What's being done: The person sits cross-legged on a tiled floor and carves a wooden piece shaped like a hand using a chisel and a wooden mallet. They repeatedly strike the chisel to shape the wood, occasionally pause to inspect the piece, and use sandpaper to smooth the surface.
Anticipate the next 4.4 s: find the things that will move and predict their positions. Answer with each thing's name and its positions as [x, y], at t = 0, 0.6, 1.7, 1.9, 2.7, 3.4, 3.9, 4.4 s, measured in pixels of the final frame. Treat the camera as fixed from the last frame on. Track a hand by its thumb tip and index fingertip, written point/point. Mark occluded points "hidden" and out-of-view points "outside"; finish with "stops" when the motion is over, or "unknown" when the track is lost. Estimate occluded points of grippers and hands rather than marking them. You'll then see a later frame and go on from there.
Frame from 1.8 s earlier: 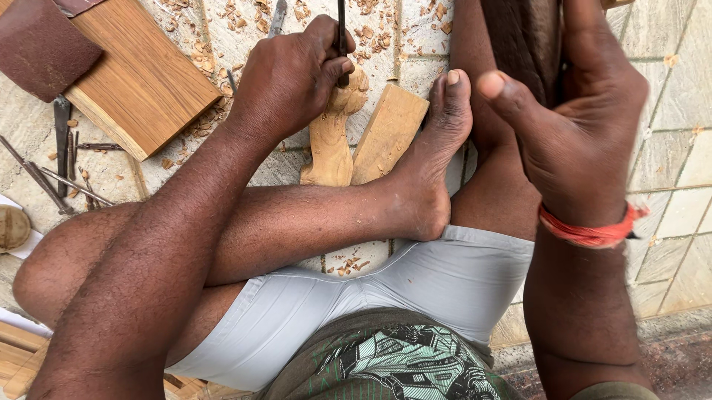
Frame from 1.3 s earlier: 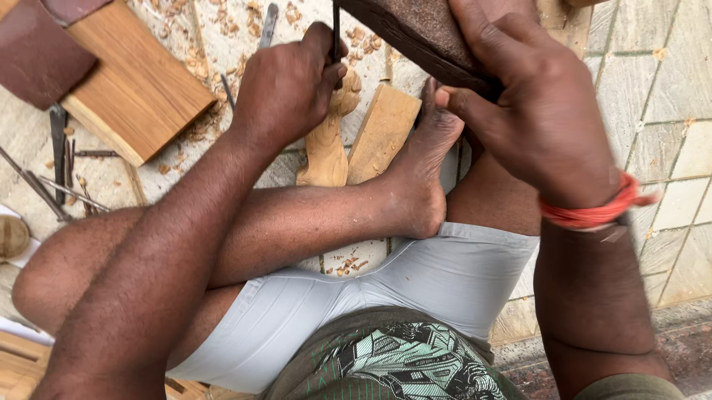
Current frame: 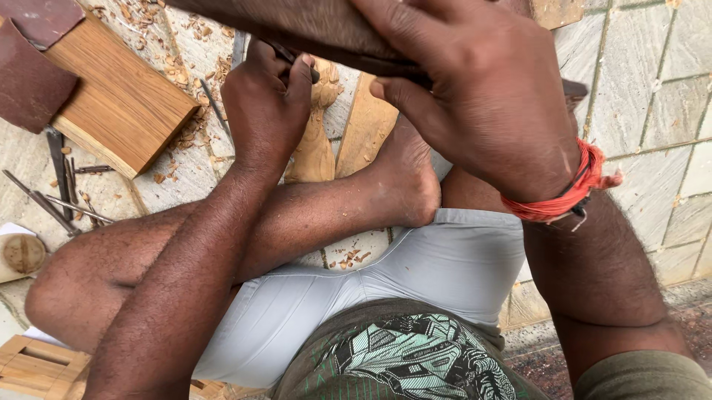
dark wooden mallet: [345, 31] [346, 31] [577, 117] [592, 104] [590, 115] [598, 99] [598, 86] [597, 84]
thin dark metal chisel: [295, 61] [305, 61] [260, 22] [238, 30] [271, 165] stops
wide flat metal chisel: [239, 48] [239, 48] hidden hidden [233, 62] [235, 47] [242, 38] [255, 40]
left hand: [304, 60]/[284, 54] [311, 70]/[289, 47] [286, 37]/[272, 5] [268, 32]/[257, 18] [245, 104]/[226, 105] [252, 66]/[238, 31] [274, 45]/[260, 32] [279, 40]/[269, 24]
right hand: [394, 88]/[375, 0] [386, 93]/[355, 3] [549, 162]/[578, 111] [567, 143]/[585, 103] [576, 143]/[574, 116] [579, 135]/[577, 108] [582, 134]/[580, 101] [576, 131]/[577, 103]

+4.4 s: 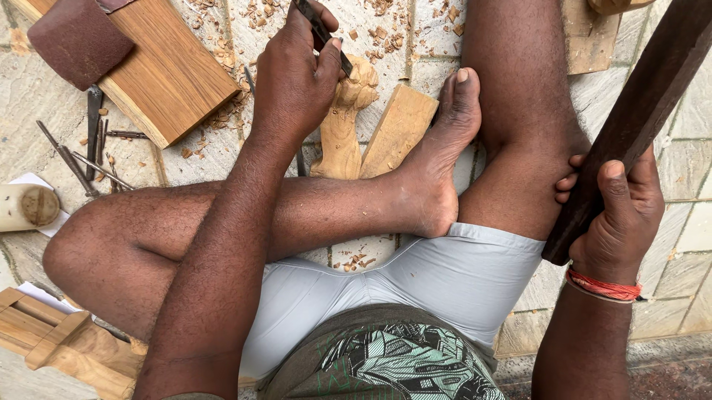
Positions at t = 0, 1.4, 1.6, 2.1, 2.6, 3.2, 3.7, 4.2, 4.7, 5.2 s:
dark wooden mallet: [634, 122] [484, 54] [429, 38] [552, 54] [589, 58] [461, 31] [529, 66] [611, 136] [628, 168] [644, 149]
wide flat metal chisel: [323, 37] [353, 26] [360, 23] [382, 14] [410, 5] [426, 9] [428, 2] [400, 2] [258, 142] [210, 153]
left hand: [335, 40]/[329, 24] [353, 52]/[345, 27] [355, 53]/[349, 24] [353, 41]/[349, 19] [361, 41]/[359, 13] [366, 46]/[364, 22] [364, 35]/[368, 28] [344, 9]/outside [263, 125]/[258, 114] [267, 123]/[250, 125]
right hand: [609, 164]/[611, 138] [461, 103]/outside [461, 120]/[472, 24] [506, 104]/outside [533, 106]/[635, 3] [481, 107]/[503, 1] [494, 121]/[562, 23] [584, 175]/[635, 115] [595, 189]/[638, 152] [583, 190]/[655, 160]

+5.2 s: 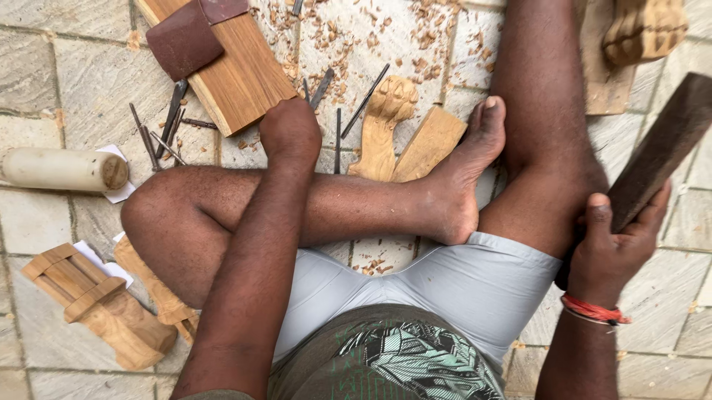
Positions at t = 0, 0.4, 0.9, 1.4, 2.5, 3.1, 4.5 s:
dark wooden mallet: [651, 167] [633, 165] [648, 156] [611, 148] [518, 38] [493, 37] [504, 21]
narrow metal carving gouge: [306, 90] [310, 102] [342, 84] [386, 45] [416, 46] [416, 43] [408, 46]
left hand: [312, 127]/[296, 127] [314, 130]/[299, 130] [354, 111]/[352, 77] [392, 51]/[391, 34] [412, 58]/[414, 57] [404, 58]/[412, 59] [402, 53]/[403, 47]
right hand: [596, 201]/[662, 179] [570, 196]/[655, 186] [578, 193]/[667, 183] [568, 186]/[620, 148] [492, 50]/outside [497, 93]/[523, 23] [483, 56]/[493, 5]

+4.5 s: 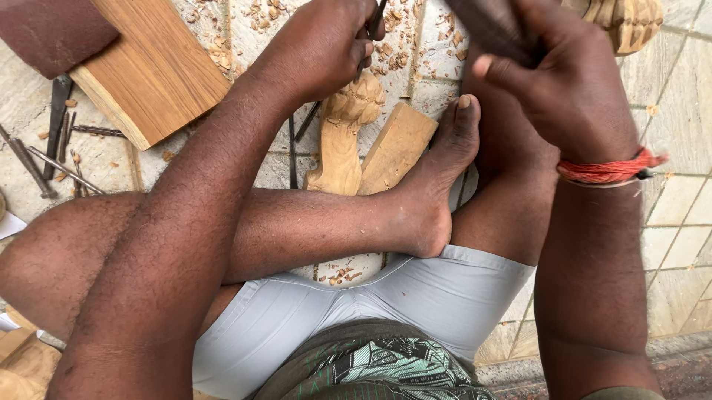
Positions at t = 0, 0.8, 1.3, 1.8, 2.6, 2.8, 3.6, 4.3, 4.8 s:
dark wooden mallet: [501, 28] [496, 36] [517, 51] [502, 26] [504, 21] [482, 23] [471, 35] [521, 99] [516, 109]
narrow metal carving gouge: [372, 33] [374, 34] [354, 26] [361, 31] [359, 38] [361, 36] [361, 33] [340, 57] [358, 73]
left hand: [364, 42]/[366, 35] [367, 51]/[367, 39] [355, 36]/[355, 25] [361, 44]/[362, 22] [359, 46]/[358, 32] [361, 49]/[357, 31] [360, 59]/[351, 41] [350, 79]/[340, 61] [357, 92]/[346, 77]
right hand: [472, 67]/[489, 5] [469, 72]/outside [488, 78]/outside [467, 40]/[488, 9] [483, 44]/[512, 31] [475, 59]/[493, 37] [465, 80]/[481, 3] [498, 148]/[552, 66] [472, 172]/[572, 117]

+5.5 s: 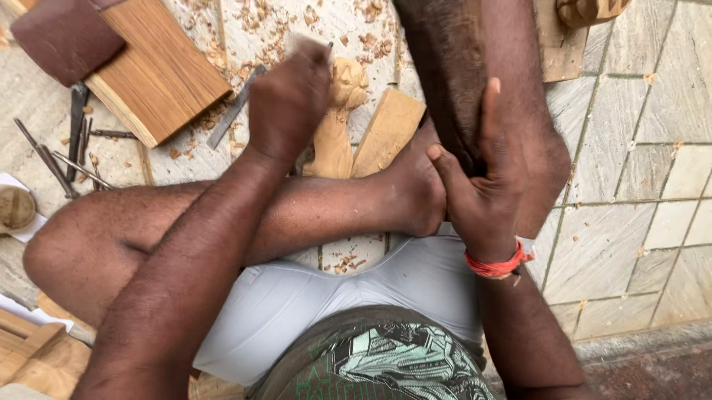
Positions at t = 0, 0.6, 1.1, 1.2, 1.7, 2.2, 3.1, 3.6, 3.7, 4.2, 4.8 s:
dark wooden mallet: [447, 78] [451, 81] [372, 98] [367, 104] [440, 80] [412, 81] [422, 80] [397, 83] [394, 82] [357, 90] [431, 78]
narrow metal carving gouge: [328, 53] [326, 64] [318, 63] [317, 63] [310, 62] [333, 72] [311, 54] [314, 53] [313, 51] [315, 49] [318, 46]
left hand: [333, 58]/[326, 64] [330, 76]/[325, 59] [326, 82]/[321, 100] [331, 86]/[322, 101] [319, 68]/[311, 61] [335, 82]/[327, 76] [319, 68]/[320, 62] [321, 68]/[323, 51] [323, 66]/[320, 56] [311, 73]/[322, 74] [331, 64]/[325, 52]
right hand: [433, 150]/[490, 95] [433, 156]/[498, 97] [408, 153]/[426, 112] [409, 150]/[423, 116] [431, 145]/[484, 93] [422, 144]/[476, 114] [425, 153]/[474, 99] [416, 158]/[463, 110] [415, 156]/[462, 110] [401, 141]/[409, 106] [429, 158]/[481, 108]

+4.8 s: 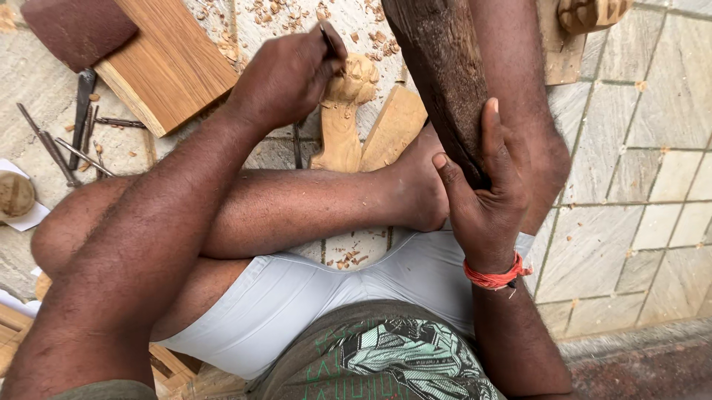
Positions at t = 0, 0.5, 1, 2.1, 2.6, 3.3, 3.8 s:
dark wooden mallet: [443, 78] [398, 90] [482, 74] [465, 34] [523, 141] [589, 154] [581, 158]
narrow metal carving gouge: [332, 44] [339, 38] [345, 32] [353, 25] [308, 72] [255, 127] [255, 127]
left hand: [340, 63]/[334, 52] [330, 65]/[331, 68] [340, 36]/[348, 22] [346, 51]/[339, 45] [257, 130]/[253, 126] [248, 97]/[247, 103] outside/[245, 4]
right hand: [438, 157]/[492, 107] [426, 152]/[442, 101] [455, 133]/[512, 74] [459, 87]/outside [519, 184]/[535, 126] [582, 170]/[564, 173] [579, 169]/[559, 170]

